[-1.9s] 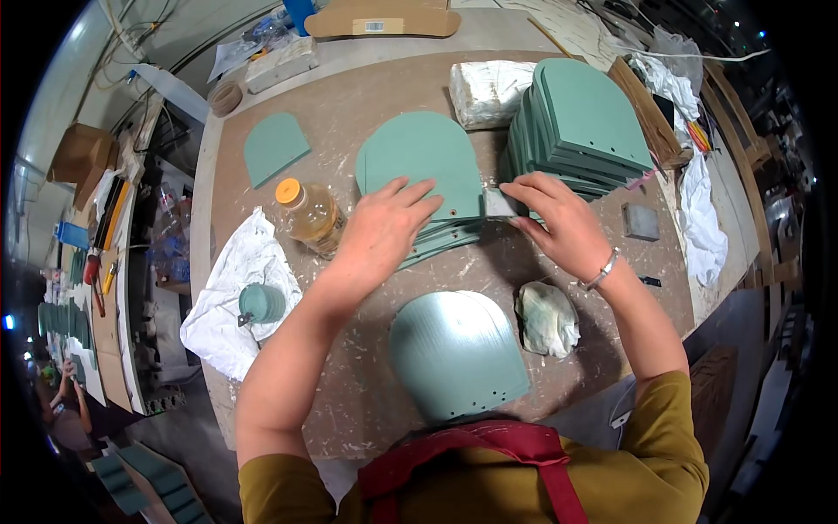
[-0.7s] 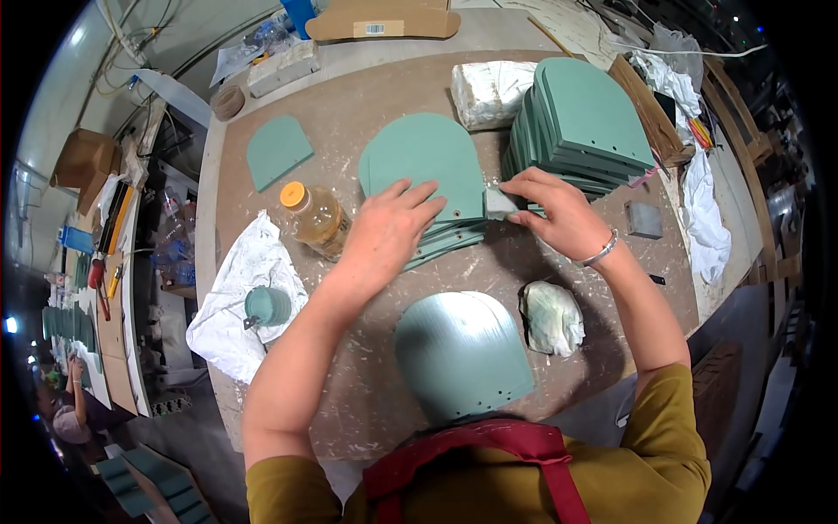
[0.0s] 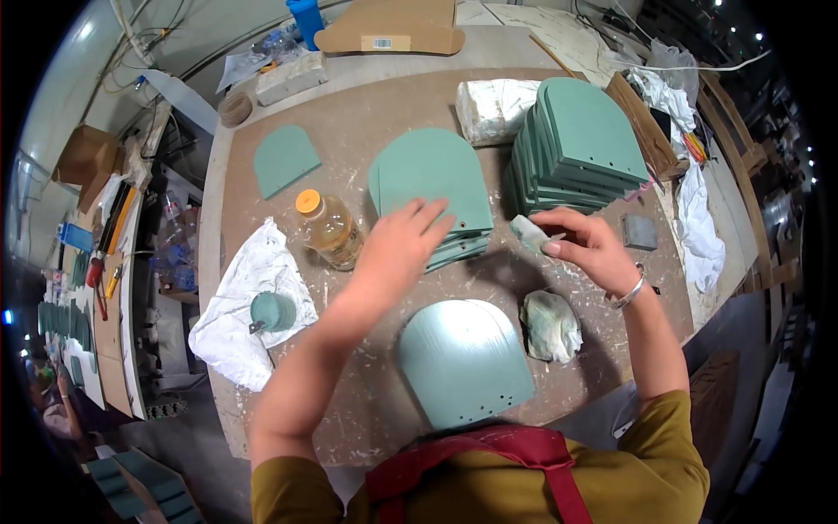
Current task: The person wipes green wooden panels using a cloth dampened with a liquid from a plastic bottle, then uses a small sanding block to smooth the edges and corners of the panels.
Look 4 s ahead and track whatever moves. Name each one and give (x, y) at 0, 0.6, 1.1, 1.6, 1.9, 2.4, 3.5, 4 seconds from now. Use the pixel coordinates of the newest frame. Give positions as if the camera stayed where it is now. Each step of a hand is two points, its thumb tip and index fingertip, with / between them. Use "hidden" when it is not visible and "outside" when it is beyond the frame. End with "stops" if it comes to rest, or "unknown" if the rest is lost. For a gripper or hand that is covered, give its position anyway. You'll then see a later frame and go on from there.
small gray sanding block: (529, 233) (450, 270) (327, 332) (428, 250) (477, 153) (423, 128) (437, 111) (535, 212)
green arched wooden panel: (433, 181) (433, 181) (433, 181) (433, 181) (433, 181) (432, 191) (428, 193) (388, 279)
left hand: (432, 239)/(443, 219) (237, 335)/(228, 318) (225, 352)/(223, 346) (242, 348)/(233, 335) (378, 334)/(377, 301) (433, 282)/(443, 238) (377, 238)/(382, 246) (271, 290)/(288, 288)
right hand: (548, 248)/(533, 222) (470, 276)/(452, 258) (333, 330)/(330, 325) (446, 249)/(434, 236) (493, 155)/(484, 150) (436, 128)/(433, 120) (451, 114)/(445, 108) (576, 232)/(542, 204)

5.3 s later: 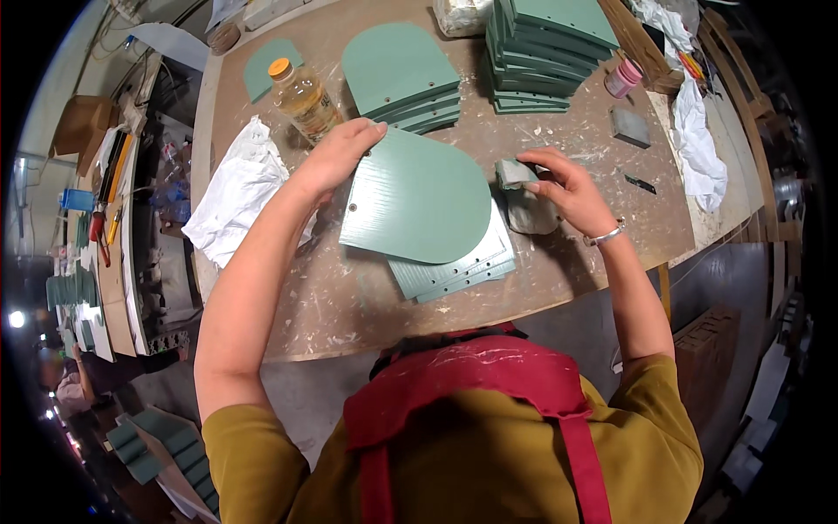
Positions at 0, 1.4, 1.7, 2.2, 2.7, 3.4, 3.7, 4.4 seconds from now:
small gray sanding block: (515, 173) (495, 176) (495, 185) (500, 171) (495, 177) (496, 190) (492, 186) (499, 211)
green arched wooden panel: (415, 196) (414, 197) (414, 202) (416, 204) (414, 206) (416, 209) (416, 208) (417, 215)
left hand: (384, 125)/(385, 147) (383, 126)/(383, 145) (380, 134)/(382, 151) (376, 139)/(379, 158) (375, 141)/(379, 157) (376, 143)/(378, 162) (373, 143)/(378, 161) (355, 164)/(365, 174)
right hand: (535, 188)/(522, 161) (519, 185)/(507, 158) (521, 198)/(507, 168) (521, 179)/(504, 155) (519, 186)/(501, 162) (520, 196)/(504, 173) (515, 198)/(500, 171) (519, 223)/(512, 196)

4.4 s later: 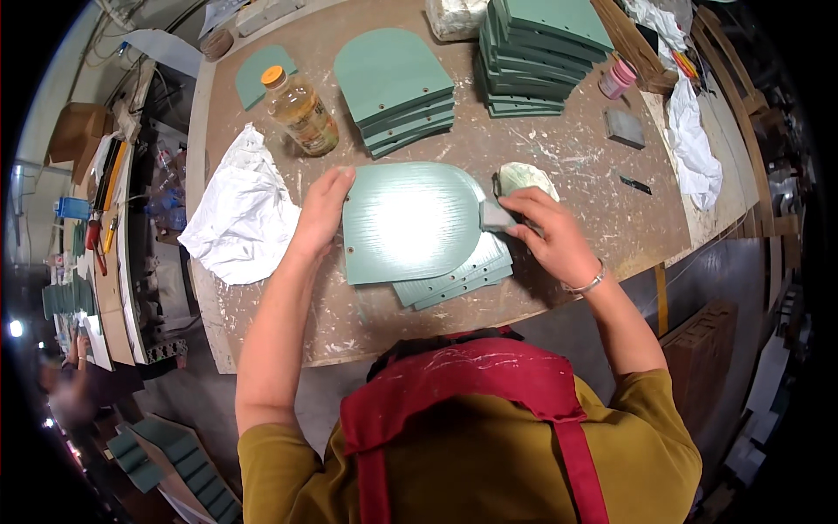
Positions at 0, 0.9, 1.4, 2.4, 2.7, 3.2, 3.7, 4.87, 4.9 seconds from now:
small gray sanding block: (495, 216) (484, 201) (489, 220) (481, 184) (474, 179) (481, 156) (473, 149) (304, 205) (302, 211)
large white cloth: (240, 212) (240, 212) (240, 212) (240, 212) (240, 212) (240, 212) (240, 212) (209, 217) (202, 218)
left hand: (350, 171)/(360, 181) (337, 178)/(351, 185) (336, 184)/(350, 190) (340, 176)/(352, 183) (341, 174)/(352, 183) (344, 173)/(354, 184) (356, 168)/(363, 179) (220, 253)/(223, 247) (208, 255)/(212, 249)
right hand: (515, 228)/(508, 201) (506, 220)/(500, 192) (509, 238)/(506, 206) (503, 194)/(489, 171) (497, 190)/(483, 165) (500, 171)/(490, 146) (489, 164)/(481, 141) (313, 206)/(310, 190) (312, 210)/(308, 194)

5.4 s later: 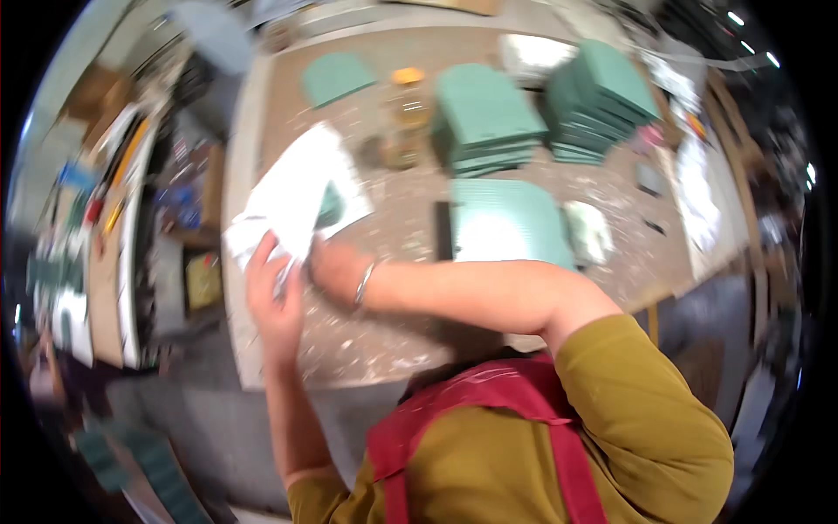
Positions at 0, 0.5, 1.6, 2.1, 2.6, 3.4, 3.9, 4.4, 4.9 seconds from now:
green arched wooden panel: (508, 225) (508, 225) (508, 229) (514, 236) (514, 236) (527, 235) (524, 242) (532, 242) (532, 240)
large white cloth: (291, 199) (321, 218) (313, 221) stops
crumpled green-stained rag: (587, 232) (587, 232) (615, 168) (535, 185) (581, 211) (584, 219) (591, 256) (619, 225) (596, 233)
left hand: (291, 270)/(288, 263) (372, 248)/(369, 229) (452, 196)/(440, 199) (474, 202)/(455, 201) (466, 201)/(450, 200) (523, 217)/(517, 185) (517, 206)/(504, 179) (516, 198)/(495, 174) (515, 195)/(497, 174)
right hand: (328, 276)/(325, 265) (661, 216)/(660, 206) (613, 187)/(599, 155) (545, 213)/(520, 195) (587, 239)/(563, 223) (580, 245)/(560, 219) (583, 279)/(568, 254) (613, 216)/(603, 193) (586, 246)/(570, 226)

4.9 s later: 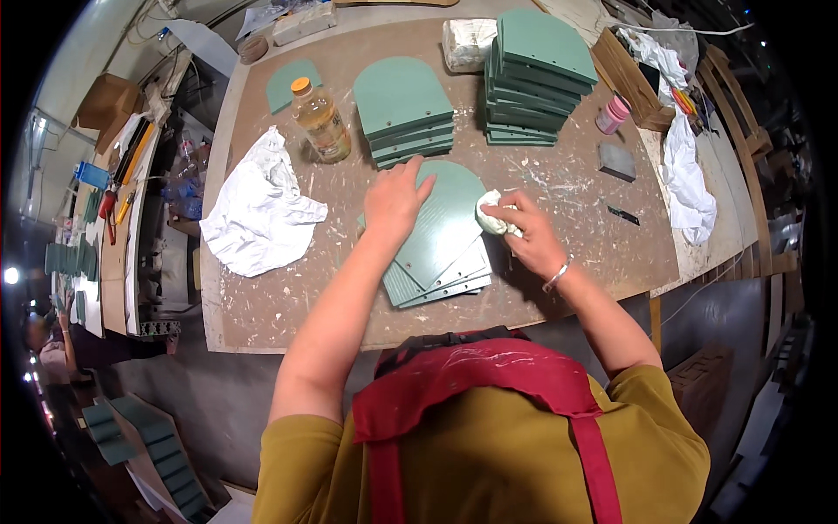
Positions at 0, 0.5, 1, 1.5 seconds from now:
green arched wooden panel: (431, 223) (433, 220) (434, 220) (421, 189)
crumpled green-stained rag: (496, 214) (491, 189) (500, 219) (552, 228)
left hand: (430, 180)/(416, 160) (431, 177)/(414, 158) (428, 175)/(408, 161) (392, 149)/(387, 147)
right hand: (512, 233)/(486, 209) (510, 195)/(485, 185) (520, 224)/(491, 218) (574, 226)/(554, 198)

